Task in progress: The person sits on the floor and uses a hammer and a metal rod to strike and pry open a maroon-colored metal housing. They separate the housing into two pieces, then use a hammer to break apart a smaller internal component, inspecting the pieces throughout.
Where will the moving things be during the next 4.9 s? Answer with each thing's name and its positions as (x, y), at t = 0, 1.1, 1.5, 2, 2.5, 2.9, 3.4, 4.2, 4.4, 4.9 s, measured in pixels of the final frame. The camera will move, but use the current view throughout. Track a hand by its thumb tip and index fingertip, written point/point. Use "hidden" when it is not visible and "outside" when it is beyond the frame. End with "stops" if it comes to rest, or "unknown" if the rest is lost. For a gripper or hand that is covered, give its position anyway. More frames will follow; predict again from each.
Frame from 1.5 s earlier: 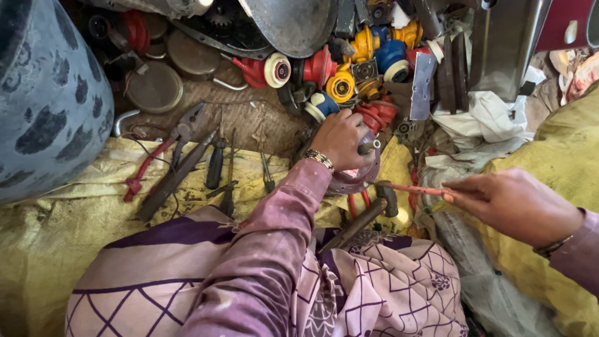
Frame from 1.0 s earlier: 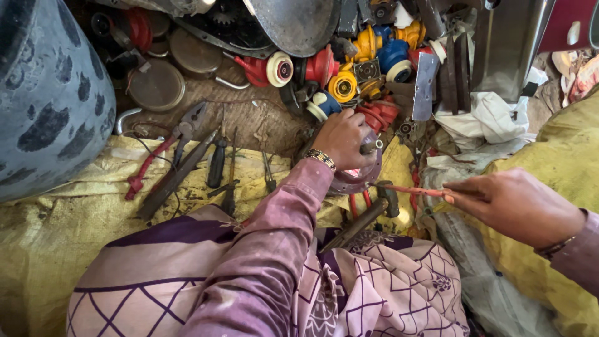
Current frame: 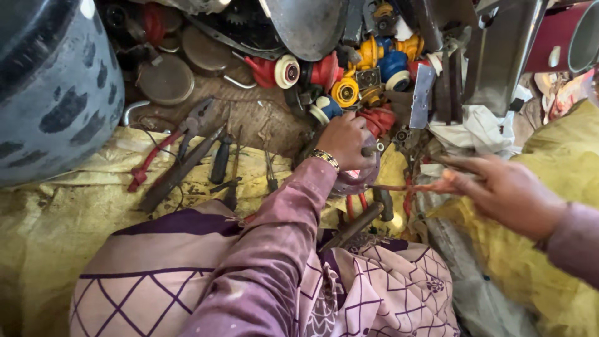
red-handled screwdriver: (419, 188) (436, 177) (479, 184) (403, 161) (416, 164) (417, 158) (401, 163) (415, 158) (414, 155) (411, 163)
maroon motor housing with shaft and copper coils: (354, 163) (332, 147) (332, 147) (332, 147) (332, 147) (332, 147) (334, 149) (336, 152) (346, 153) (327, 157)
small metal fasteners: hidden hidden hidden hidden (362, 166) (422, 126) (483, 85) hidden hidden hidden
left hand: (371, 162)/(361, 142) (394, 188)/(392, 172) (376, 177)/(370, 172) (346, 185)/(344, 182) (366, 161)/(368, 165) (345, 180)/(345, 179) (491, 79)/(487, 73) (349, 186)/(347, 120) (359, 181)/(360, 123) (303, 152)/(276, 134)
right hand: (454, 178)/(450, 164) (443, 182)/(434, 173) (512, 194)/(511, 186) (409, 187)/(395, 184) (423, 185)/(409, 187) (422, 188)/(407, 189) (405, 189)/(397, 187) (417, 186)/(403, 182) (415, 188)/(402, 185) (379, 195)/(379, 184)

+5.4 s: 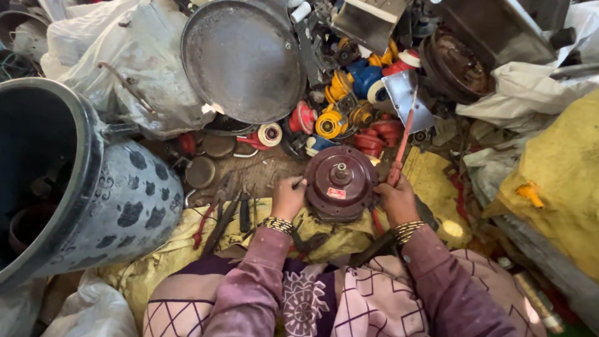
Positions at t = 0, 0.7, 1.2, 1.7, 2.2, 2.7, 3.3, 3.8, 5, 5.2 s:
red-handled screwdriver: (403, 142) (432, 135) (462, 144) (422, 133) (438, 129) (468, 125) (437, 132) (444, 198) stops
maroon motor housing with shaft and copper coils: (341, 179) (346, 167) (326, 154) (329, 156) (341, 164) (350, 168) (337, 169) (317, 181) (345, 201) (399, 187)
maroon round motor cover with gold ring: hidden hidden hidden hidden hidden hidden hidden hidden (343, 194) (389, 168)
left hand: (305, 180)/(302, 177) (313, 174)/(303, 165) (268, 155)/(263, 145) (333, 152)/(330, 131) (339, 145)/(344, 151) (315, 149)/(324, 151) (315, 177)/(317, 170) (306, 208)/(303, 210) (346, 242)/(319, 191) (376, 265)/(347, 196)
right hand: (377, 186)/(383, 173) (388, 188)/(396, 181) (410, 182)/(420, 171) (393, 176)/(400, 166) (405, 173)/(409, 166) (424, 165)/(432, 156) (428, 173)/(437, 161) (349, 222)/(347, 221) (344, 231)/(343, 232) (386, 220)/(378, 187)

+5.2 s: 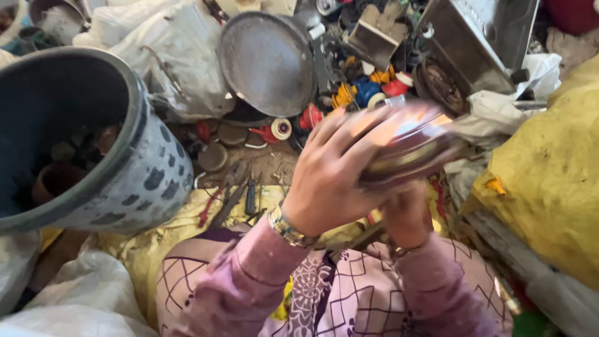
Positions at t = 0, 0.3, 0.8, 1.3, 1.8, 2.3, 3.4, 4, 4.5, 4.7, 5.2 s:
maroon motor housing with shaft and copper coils: (402, 150) (371, 166) (348, 188) (351, 185) (491, 139) (358, 179) (522, 121) (357, 187) (347, 196) stops
maroon round motor cover with gold ring: (398, 133) (369, 157) (348, 179) (350, 177) (494, 120) (356, 169) hidden (358, 175) (349, 185) (350, 181) (352, 180)
left hand: (394, 185)/(385, 125) (373, 193)/(353, 128) (326, 204)/(302, 199) (358, 197)/(340, 169) (439, 173)/(431, 97) (275, 167)/(275, 166) (477, 177)/(510, 124) (307, 180)/(299, 186) (356, 213)/(356, 209) stops
right hand: (387, 186)/(381, 162) (364, 183)/(362, 166) (342, 214)/(342, 215) (348, 211)/(345, 228) (458, 173)/(440, 157) (361, 211)/(356, 202) (469, 150)/(471, 120) (357, 208)/(363, 219) (345, 226)/(350, 227) (340, 224)/(347, 225) (399, 194)/(386, 201)

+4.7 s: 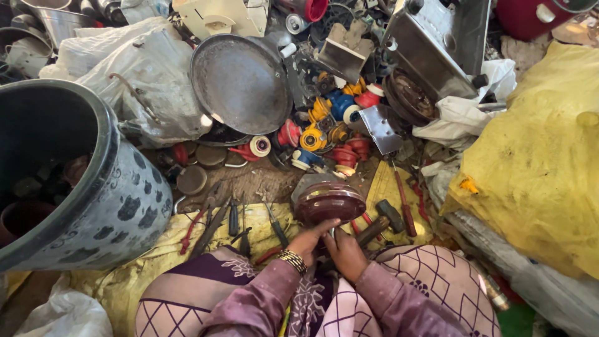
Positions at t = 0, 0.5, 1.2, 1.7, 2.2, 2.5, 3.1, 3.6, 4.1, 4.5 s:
maroon motor housing with shaft and copper coils: (329, 204) (332, 203) (328, 199) (328, 177) (330, 168) (324, 169) (315, 170) (318, 168) (327, 162) (326, 190)
maroon round motor cover with gold ring: (330, 192) (333, 191) (329, 190) (335, 176) (336, 164) (326, 168) (315, 167) (318, 166) (328, 159) hidden
left hand: (336, 223)/(335, 220) (337, 224)/(336, 223) (332, 232)/(335, 226) (295, 181)/(286, 165) (322, 195)/(310, 175) (298, 171)/(291, 159) (307, 177)/(286, 157) (308, 164)/(289, 163) (322, 160)/(300, 156) (309, 158)/(301, 153)
right hand: (325, 237)/(332, 237) (380, 201)/(368, 208) (366, 208)/(361, 193) (345, 209)/(344, 183) (342, 207)/(347, 181) (326, 226)/(327, 205) (348, 174)/(351, 171) (338, 162)/(344, 156) (350, 156)/(351, 151) (346, 161)/(345, 161)

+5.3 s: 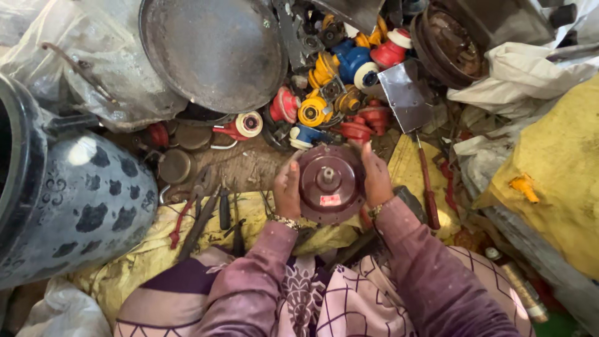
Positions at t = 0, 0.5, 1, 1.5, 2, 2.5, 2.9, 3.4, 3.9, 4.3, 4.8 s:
maroon motor housing with shaft and copper coils: (328, 184) (326, 170) (331, 165) (334, 166) (339, 160) (340, 162) (339, 164) (333, 169) (324, 169) (328, 165) (337, 168)
maroon round motor cover with gold ring: hidden (329, 162) (332, 158) (336, 159) (343, 153) (344, 155) (345, 157) (338, 166) (326, 167) (329, 162) (338, 166)
left hand: (292, 163)/(301, 150) (276, 139)/(278, 119) (292, 140)/(298, 130) (280, 142)/(296, 127) (290, 135)/(309, 126) (291, 132)/(307, 120) (310, 135)/(310, 129) (314, 140)/(306, 127) (284, 142)/(299, 130) (283, 139)/(298, 142) (304, 148)/(301, 138)
right hand: (369, 144)/(349, 145) (386, 137)/(381, 120) (371, 140)/(353, 145) (363, 143)/(350, 146) (366, 144)/(356, 144) (366, 146)/(356, 145) (361, 149)/(356, 147) (388, 141)/(357, 138) (376, 141)/(362, 125) (353, 144)/(356, 126) (367, 141)/(358, 125)

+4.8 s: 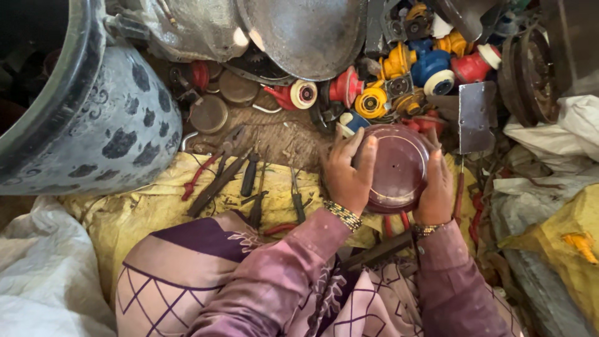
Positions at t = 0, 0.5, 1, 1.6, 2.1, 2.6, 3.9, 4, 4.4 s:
maroon motor housing with shaft and copper coils: (393, 169) (384, 173) (400, 183) (403, 183) (401, 187) (401, 187) (386, 187) (385, 189) (379, 190)
maroon round motor cover with gold ring: (394, 168) (385, 171) (400, 179) (404, 180) (403, 183) (403, 183) hidden hidden hidden
left hand: (374, 140)/(364, 127) (355, 137)/(360, 138) (365, 144)/(378, 142) (368, 146)/(379, 139) (365, 149)/(376, 142) (368, 147)/(382, 140) (340, 138)/(402, 143) (343, 137)/(407, 140) (339, 128)/(412, 124)
right hand: (437, 151)/(426, 132) (410, 161)/(408, 148) (427, 166)/(432, 151) (425, 164)/(423, 152) (428, 167)/(427, 155) (426, 172)/(425, 160) (385, 252)/(404, 212) (473, 242)/(465, 207) (540, 180)/(490, 177)

